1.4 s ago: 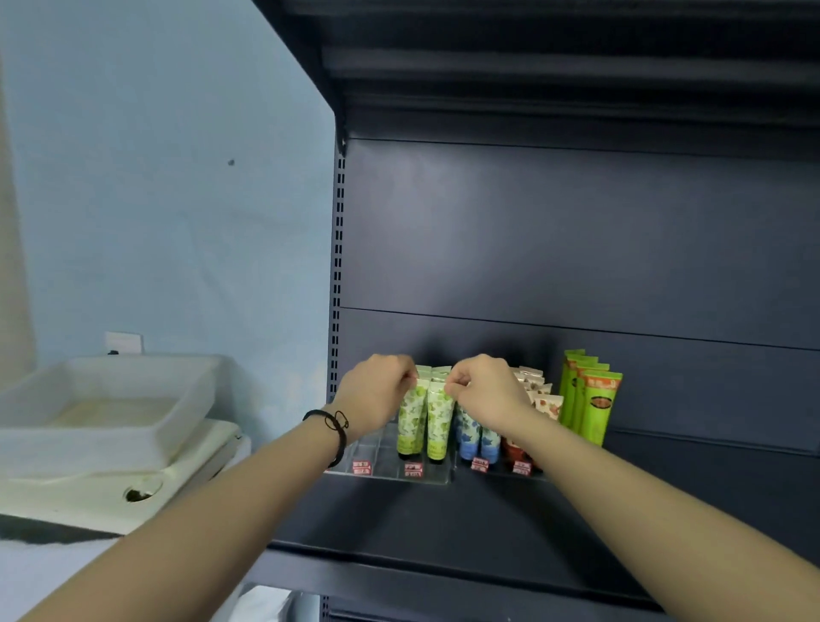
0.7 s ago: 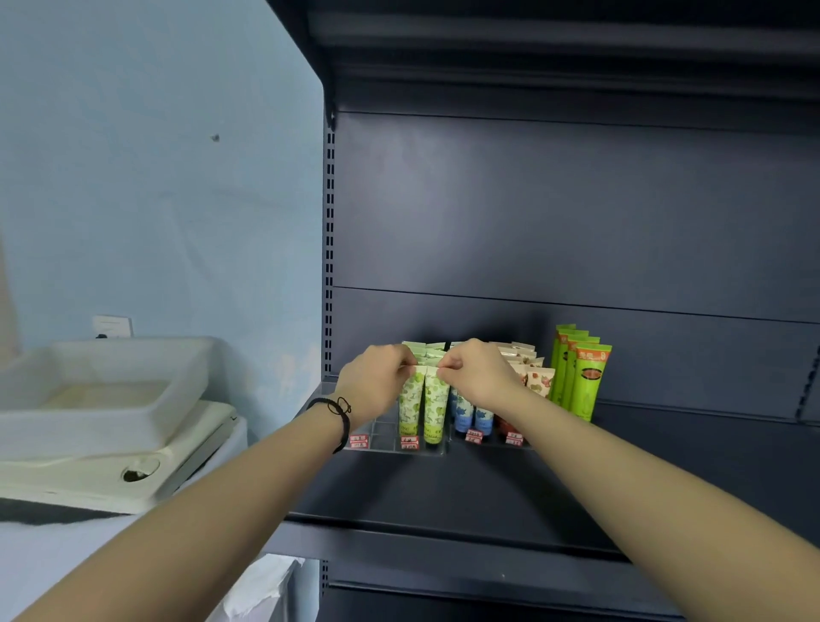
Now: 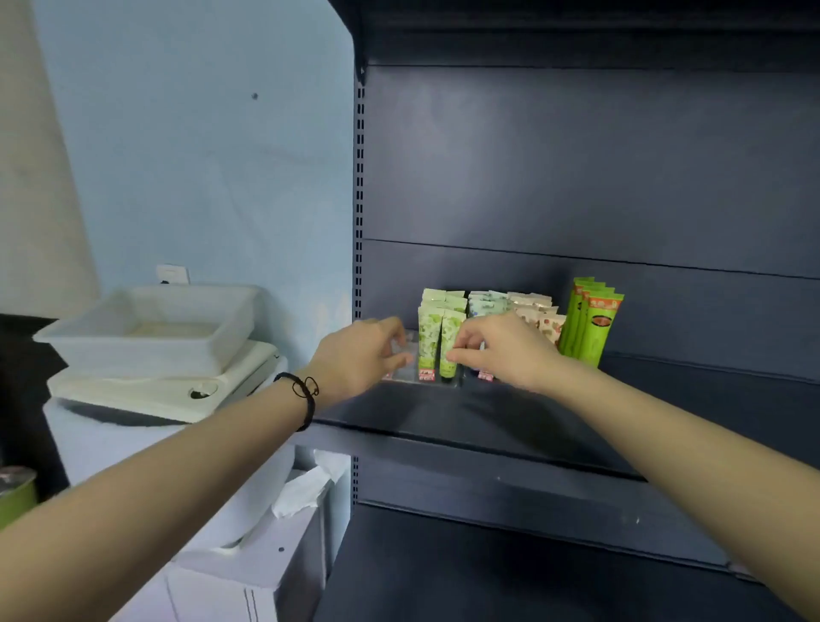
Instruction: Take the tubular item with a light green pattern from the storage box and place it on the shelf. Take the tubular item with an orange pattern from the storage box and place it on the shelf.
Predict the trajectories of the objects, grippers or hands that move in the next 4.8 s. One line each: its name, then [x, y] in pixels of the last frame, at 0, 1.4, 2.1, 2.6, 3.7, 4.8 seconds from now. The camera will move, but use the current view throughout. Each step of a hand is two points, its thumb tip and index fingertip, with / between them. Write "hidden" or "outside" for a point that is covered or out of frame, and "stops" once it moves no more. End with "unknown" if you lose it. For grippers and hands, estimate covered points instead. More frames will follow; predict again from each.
orange patterned tube: hidden outside outside outside outside [363, 286]
orange patterned tube: hidden outside outside outside outside [391, 282]
left hand: [412, 351]/[402, 343] outside outside outside outside [360, 257]/[361, 262]
right hand: [443, 353]/[453, 353] outside outside outside outside [403, 264]/[402, 259]

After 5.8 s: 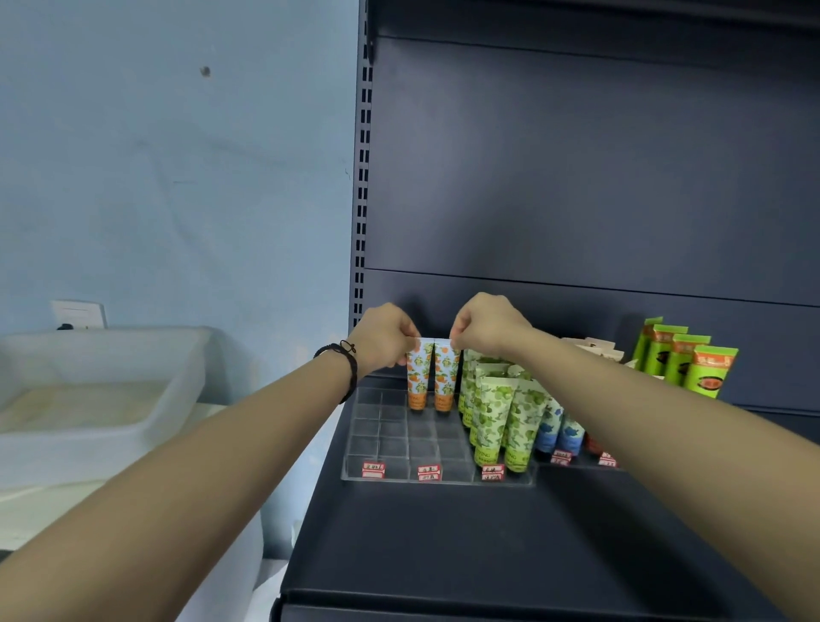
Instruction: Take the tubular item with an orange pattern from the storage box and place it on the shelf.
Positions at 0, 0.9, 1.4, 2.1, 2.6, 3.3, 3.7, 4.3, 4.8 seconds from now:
left hand: [417, 339]/[418, 343] [431, 355]/[398, 296] outside outside outside outside outside outside outside
right hand: [459, 341]/[451, 344] [469, 361]/[481, 336] outside outside outside outside outside outside outside

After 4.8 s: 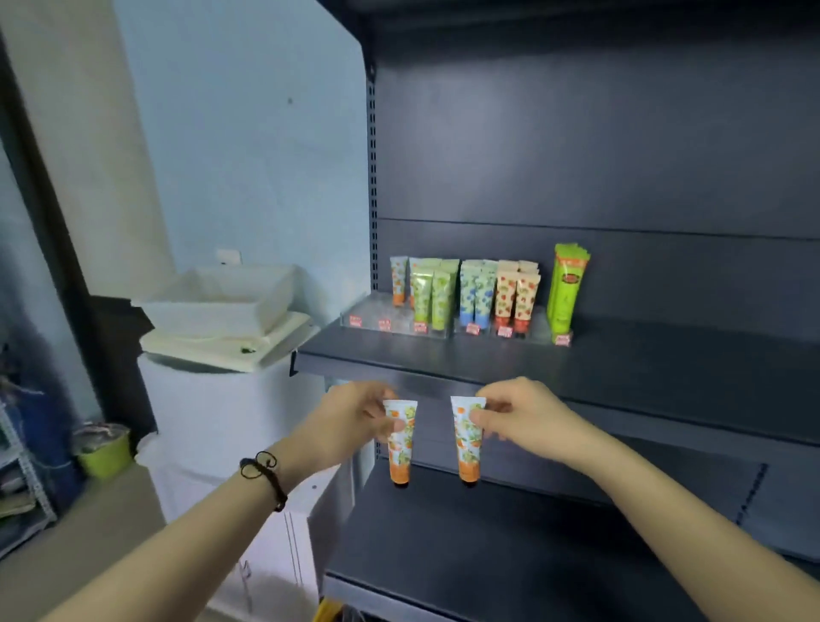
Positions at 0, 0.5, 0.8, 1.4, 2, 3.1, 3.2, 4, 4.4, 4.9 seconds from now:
orange patterned tube: [400, 441] [363, 308] [364, 271] [386, 269] [391, 283] stops
orange patterned tube: [468, 439] [427, 305] [395, 267] [405, 276] [411, 286] stops
left hand: [402, 424]/[391, 422] [365, 282]/[362, 282] [370, 246]/[368, 242] [382, 249]/[386, 251] [389, 261]/[392, 263] [376, 330]/[343, 343] [379, 380]/[333, 397] outside outside outside
right hand: [472, 414]/[479, 427] [428, 279]/[429, 272] [397, 244]/[399, 240] [413, 252]/[408, 258] [419, 264]/[416, 267] [398, 311]/[423, 321] [399, 357]/[439, 370] outside outside outside

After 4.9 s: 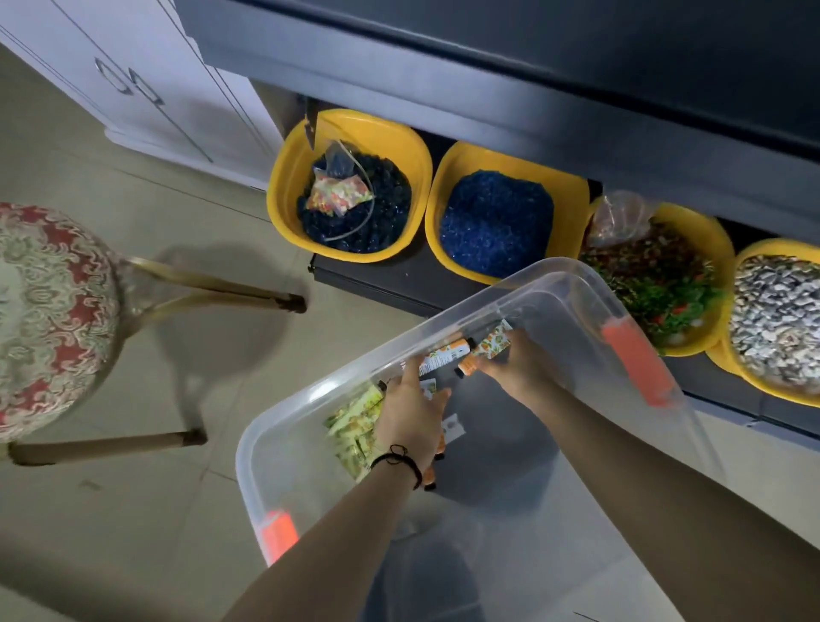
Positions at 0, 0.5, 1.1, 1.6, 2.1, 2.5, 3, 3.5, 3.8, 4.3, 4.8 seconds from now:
orange patterned tube: [442, 357] [448, 373] [450, 381] [440, 415] hidden hidden hidden hidden hidden hidden hidden
orange patterned tube: [486, 349] [492, 373] [487, 394] [534, 386] hidden hidden hidden hidden hidden hidden hidden
left hand: [444, 382]/[425, 350] [445, 393]/[430, 376] [430, 401]/[433, 394] [431, 396]/[440, 408] unknown
right hand: [472, 356]/[499, 332] [471, 383]/[505, 343] [494, 389]/[513, 390] [535, 374]/[577, 375] unknown

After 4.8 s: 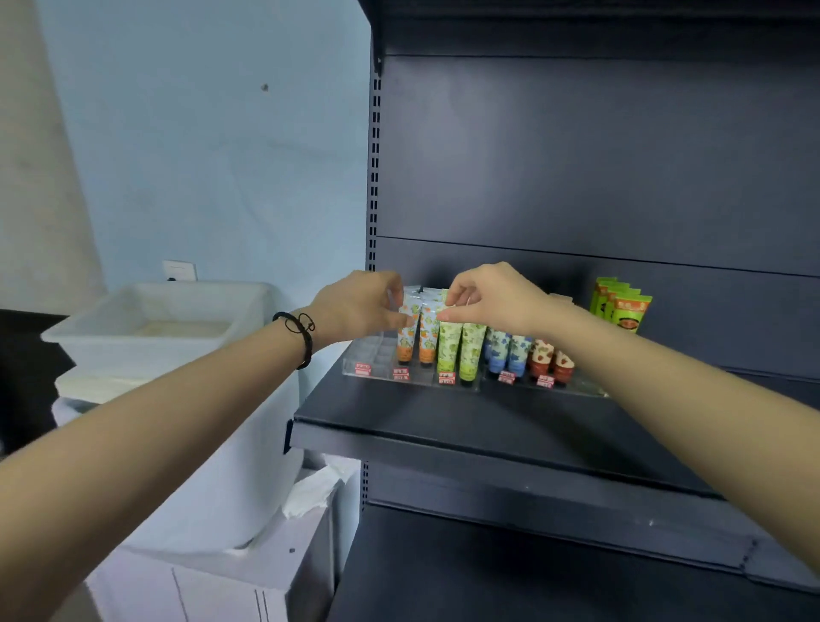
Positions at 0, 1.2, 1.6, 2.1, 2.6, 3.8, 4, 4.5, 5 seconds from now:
orange patterned tube: hidden hidden outside outside outside [401, 621] [391, 491] [388, 313] [395, 334]
orange patterned tube: outside outside outside outside outside [453, 602] [439, 472] [416, 313] [420, 338]
left hand: [417, 319]/[397, 306] outside outside outside outside [418, 575]/[414, 546] [405, 451]/[399, 434] [392, 277]/[393, 277] [399, 309]/[398, 310]
right hand: [435, 317]/[448, 308] outside outside outside outside [453, 573]/[454, 562] [445, 454]/[439, 436] [419, 284]/[414, 285] [432, 307]/[427, 313]

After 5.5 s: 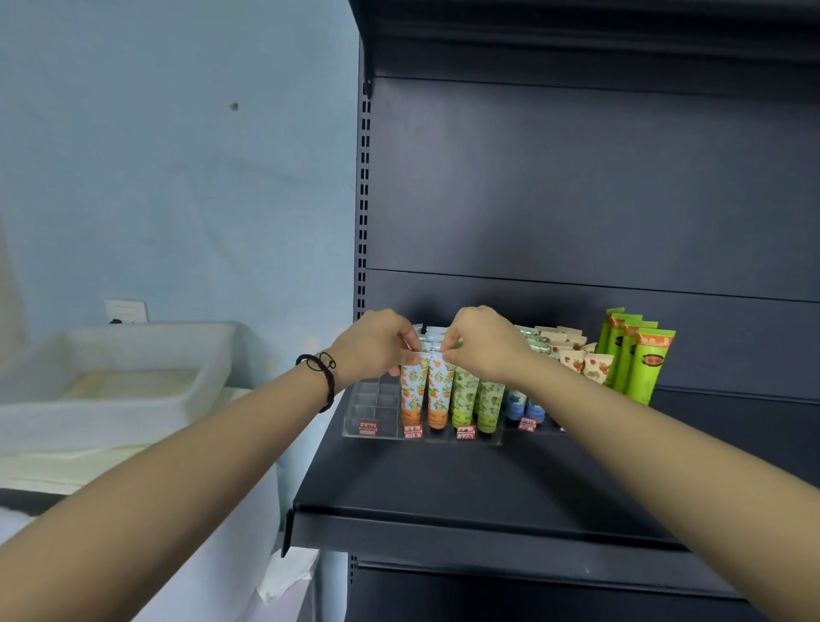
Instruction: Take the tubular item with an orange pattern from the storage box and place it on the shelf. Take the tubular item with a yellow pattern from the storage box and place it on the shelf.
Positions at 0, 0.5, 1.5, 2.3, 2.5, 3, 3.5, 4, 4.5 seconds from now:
yellow patterned tube: hidden hidden hidden outside outside outside outside outside [337, 352]
yellow patterned tube: hidden hidden outside outside outside outside outside outside [379, 348]
left hand: [421, 357]/[417, 352] [423, 382]/[407, 370] outside outside outside outside outside [395, 603]/[373, 594] [337, 298]/[341, 310]
right hand: [453, 349]/[449, 357] [449, 399]/[458, 386] outside outside outside outside outside [464, 606]/[480, 621] [382, 301]/[380, 314]

